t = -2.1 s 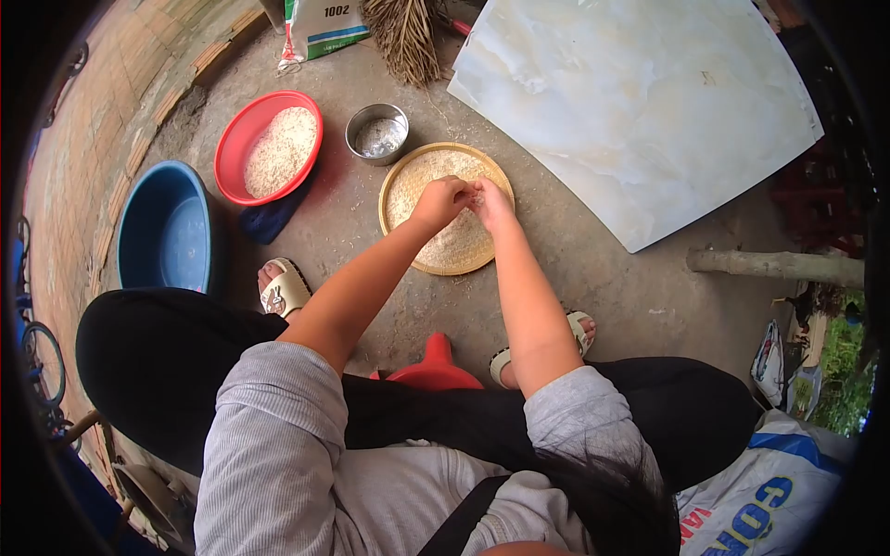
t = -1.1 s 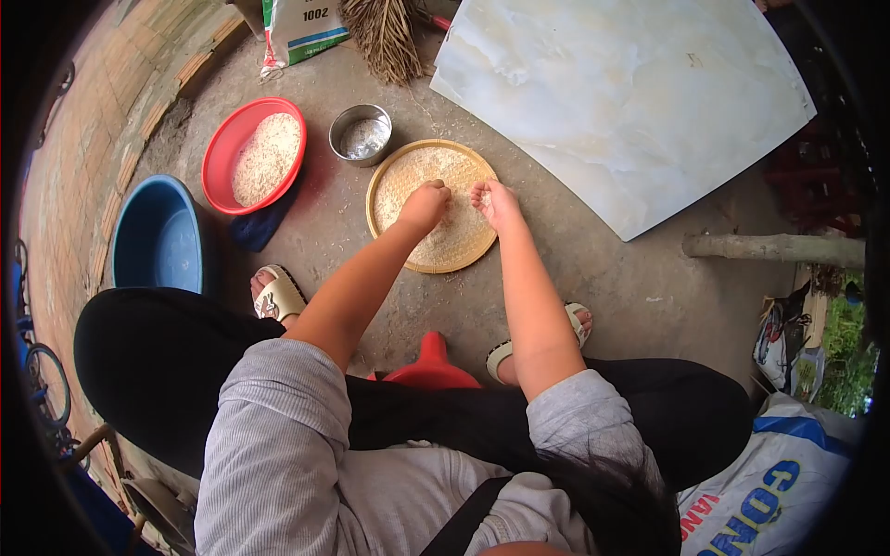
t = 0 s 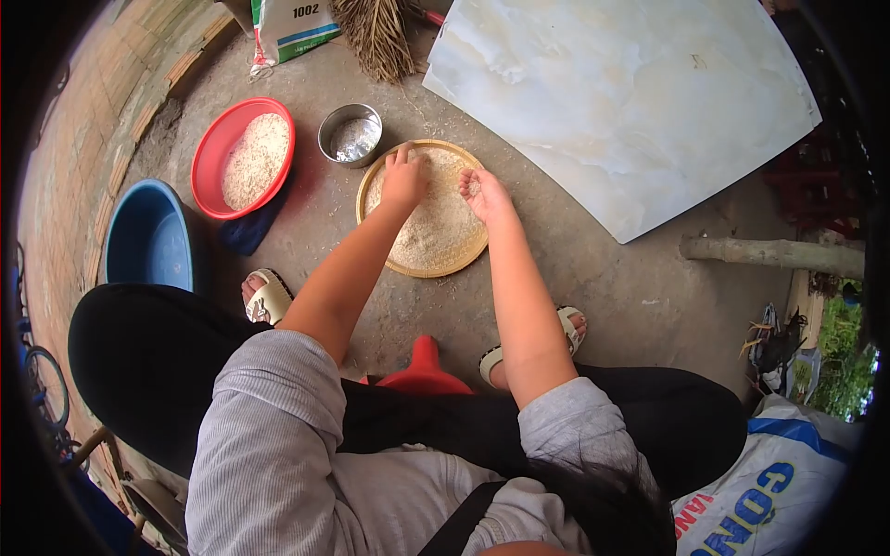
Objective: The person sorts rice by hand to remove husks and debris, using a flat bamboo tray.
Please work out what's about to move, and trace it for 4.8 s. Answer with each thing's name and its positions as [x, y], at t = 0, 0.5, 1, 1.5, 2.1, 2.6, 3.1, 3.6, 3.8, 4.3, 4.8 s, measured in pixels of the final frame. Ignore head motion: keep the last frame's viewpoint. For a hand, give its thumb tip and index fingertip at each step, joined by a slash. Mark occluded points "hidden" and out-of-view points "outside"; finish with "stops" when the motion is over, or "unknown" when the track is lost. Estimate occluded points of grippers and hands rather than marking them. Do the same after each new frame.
left hand: [420, 171]/[420, 152] [433, 169]/[432, 156] [450, 163]/[450, 152] [447, 167]/[448, 156] [399, 181]/[403, 165] [399, 183]/[401, 163] [389, 210]/[395, 186] [389, 207]/[392, 183] [389, 207]/[392, 184] [393, 198]/[399, 184] [445, 186]/[448, 175]
right hand: [476, 168]/[464, 172] [471, 163]/[459, 166] [483, 162]/[470, 165] [481, 163]/[469, 166] [445, 165]/[438, 167] [418, 160]/[416, 161] [346, 119]/[343, 113] [337, 116]/[328, 111] [337, 139]/[321, 131] [441, 170]/[436, 161] [456, 170]/[442, 173]

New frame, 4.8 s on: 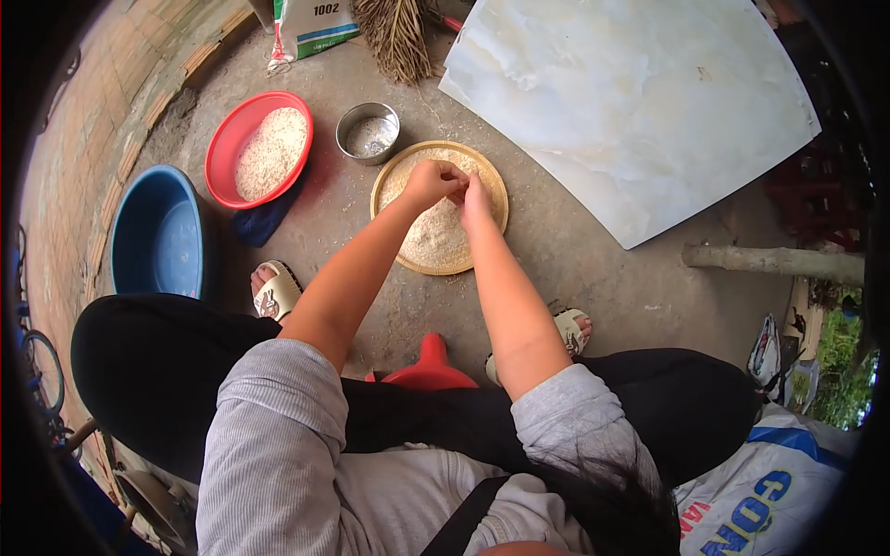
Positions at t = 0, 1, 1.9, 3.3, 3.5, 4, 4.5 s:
left hand: [459, 186]/[463, 176] [457, 210]/[459, 202] [458, 195]/[462, 179] [454, 211]/[456, 206] [473, 199]/[474, 190] [471, 200]/[472, 195] [433, 207]/[435, 180]
right hand: [470, 171]/[456, 174] [497, 180]/[484, 188] [494, 181]/[480, 190] [492, 182]/[480, 195] [480, 175]/[466, 184] [483, 177]/[471, 187] [455, 153]/[456, 148]

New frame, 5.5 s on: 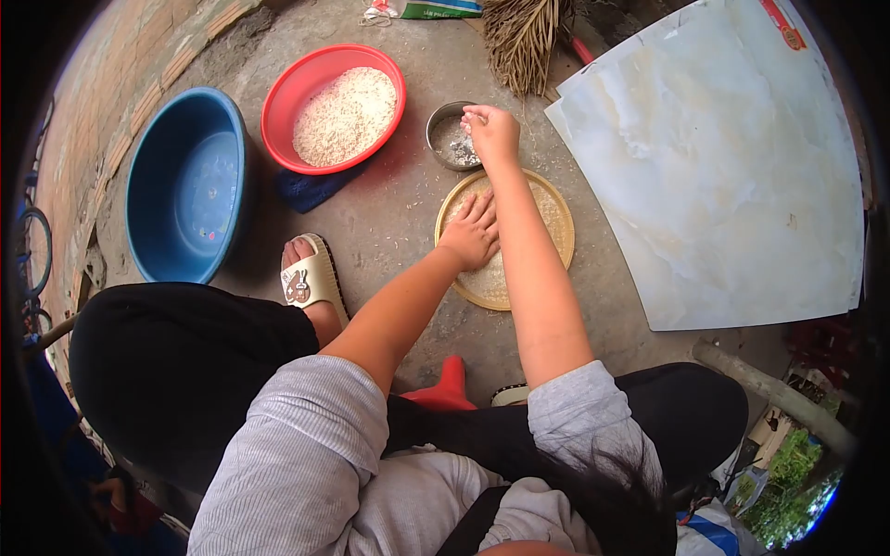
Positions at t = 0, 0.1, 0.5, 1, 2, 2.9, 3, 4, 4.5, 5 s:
left hand: [502, 242]/[506, 213] [501, 242]/[506, 213] [502, 244]/[507, 212] [506, 245]/[515, 213] [528, 240]/[539, 231] [502, 245]/[510, 232] [500, 245]/[505, 237] [550, 242]/[553, 233] [511, 232]/[513, 229] [519, 236]/[522, 229]
right hand: [470, 115]/[464, 111] [469, 120]/[467, 115] [462, 132]/[449, 115] [532, 143]/[530, 136] [546, 253]/[547, 252] [564, 239]/[548, 242] [563, 240]/[546, 242] [560, 232]/[544, 229] [568, 242]/[552, 241] [566, 240]/[553, 241]

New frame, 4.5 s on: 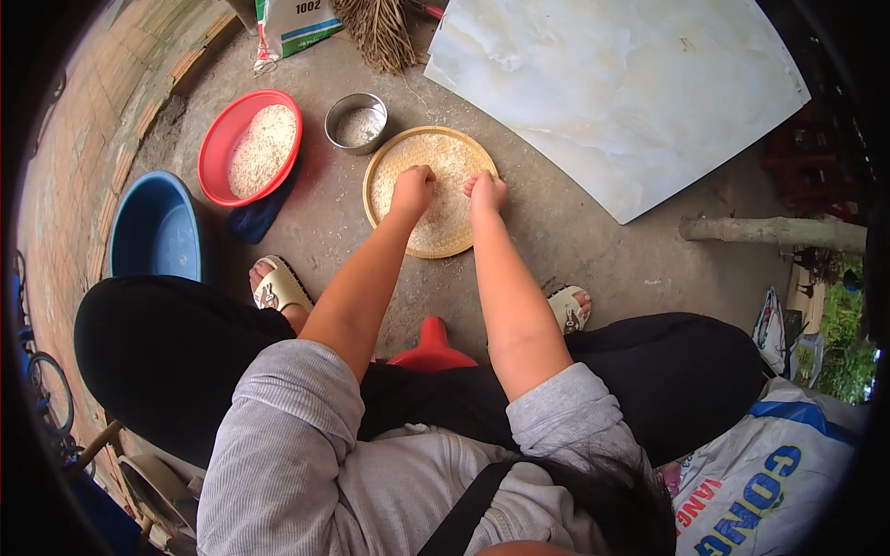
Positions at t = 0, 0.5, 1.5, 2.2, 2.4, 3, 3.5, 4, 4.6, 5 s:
left hand: [429, 182]/[431, 179] [436, 181]/[436, 174] [442, 194]/[445, 189] [438, 189]/[441, 182] [453, 190]/[453, 184] [467, 172]/[467, 167] [451, 195]/[451, 191] [464, 199]/[464, 195] [427, 162]/[425, 152] [424, 169]/[426, 168]
right hand: [485, 168]/[471, 174] [484, 168]/[472, 174] [484, 173]/[473, 178] [491, 172]/[482, 176] [493, 172]/[486, 174] [477, 169]/[469, 170] [504, 169]/[495, 174] [510, 172]/[500, 172] [492, 167]/[487, 173] [484, 169]/[475, 172]

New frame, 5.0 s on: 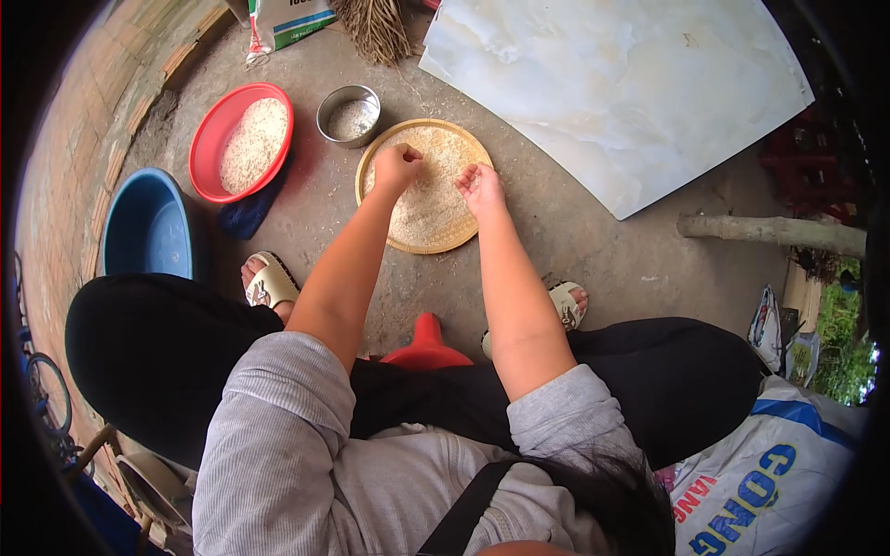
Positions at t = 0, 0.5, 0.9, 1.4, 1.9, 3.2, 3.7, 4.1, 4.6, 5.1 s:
round woven bamboo tray: [424, 186] [424, 186] [424, 186] [424, 186] [424, 186] [424, 186] [437, 187] [515, 84] [506, 43] [501, 63]
left hand: [418, 163]/[420, 161] [442, 180]/[444, 171] [469, 180]/[471, 173] [445, 181]/[446, 175] [423, 171]/[423, 151] [409, 175]/[409, 155] [376, 164]/[366, 165] [434, 28]/[412, 37] outside outside/[374, 6]
right hand: [479, 162]/[470, 166] [481, 164]/[477, 172] [479, 162]/[467, 165] [477, 167]/[468, 170] [460, 156]/[455, 159] [424, 92]/[422, 87] [501, 175]/[511, 182] [600, 78]/[608, 81] [634, 25]/[615, 46] [629, 47]/[605, 71]

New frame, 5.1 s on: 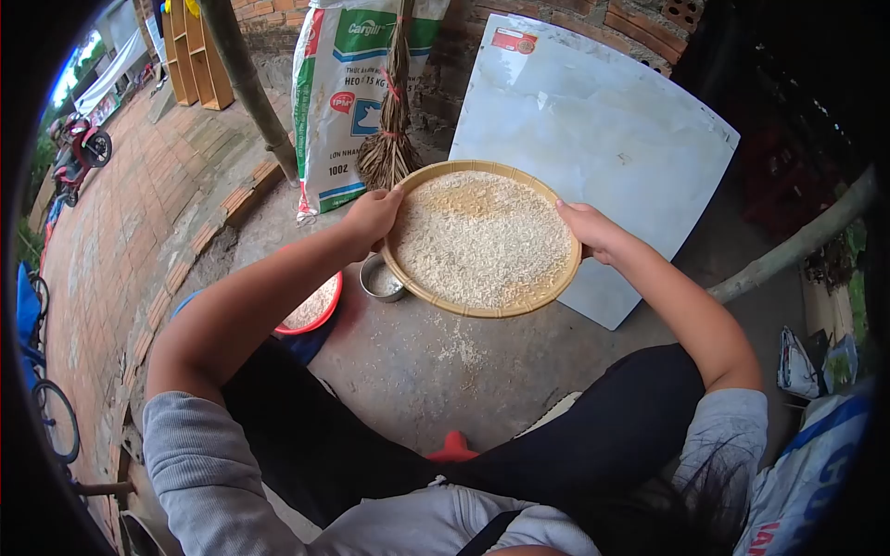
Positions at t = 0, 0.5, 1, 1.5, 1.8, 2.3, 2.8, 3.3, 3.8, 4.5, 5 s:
round woven bamboo tray: [480, 238] [450, 224] [468, 212] [487, 213] [477, 213] [486, 215] [442, 213] [455, 220] [478, 224] [447, 226] [461, 228]
left hand: [399, 186]/[399, 205] [376, 170]/[382, 194] [386, 160]/[391, 180] [407, 161]/[407, 183] [394, 159]/[399, 179] [404, 161]/[408, 177] [374, 163]/[380, 181] [369, 160]/[377, 183] [390, 175]/[396, 193] [375, 176]/[379, 191] [386, 185]/[387, 193]
right hand: [557, 202]/[547, 224] [533, 192]/[524, 211] [553, 179]/[541, 202] [559, 179]/[539, 195] [561, 176]/[541, 196] [565, 179]/[544, 193] [541, 185]/[523, 204] [548, 191]/[532, 208] [557, 192]/[537, 205] [542, 201]/[528, 220] [541, 205]/[534, 217]

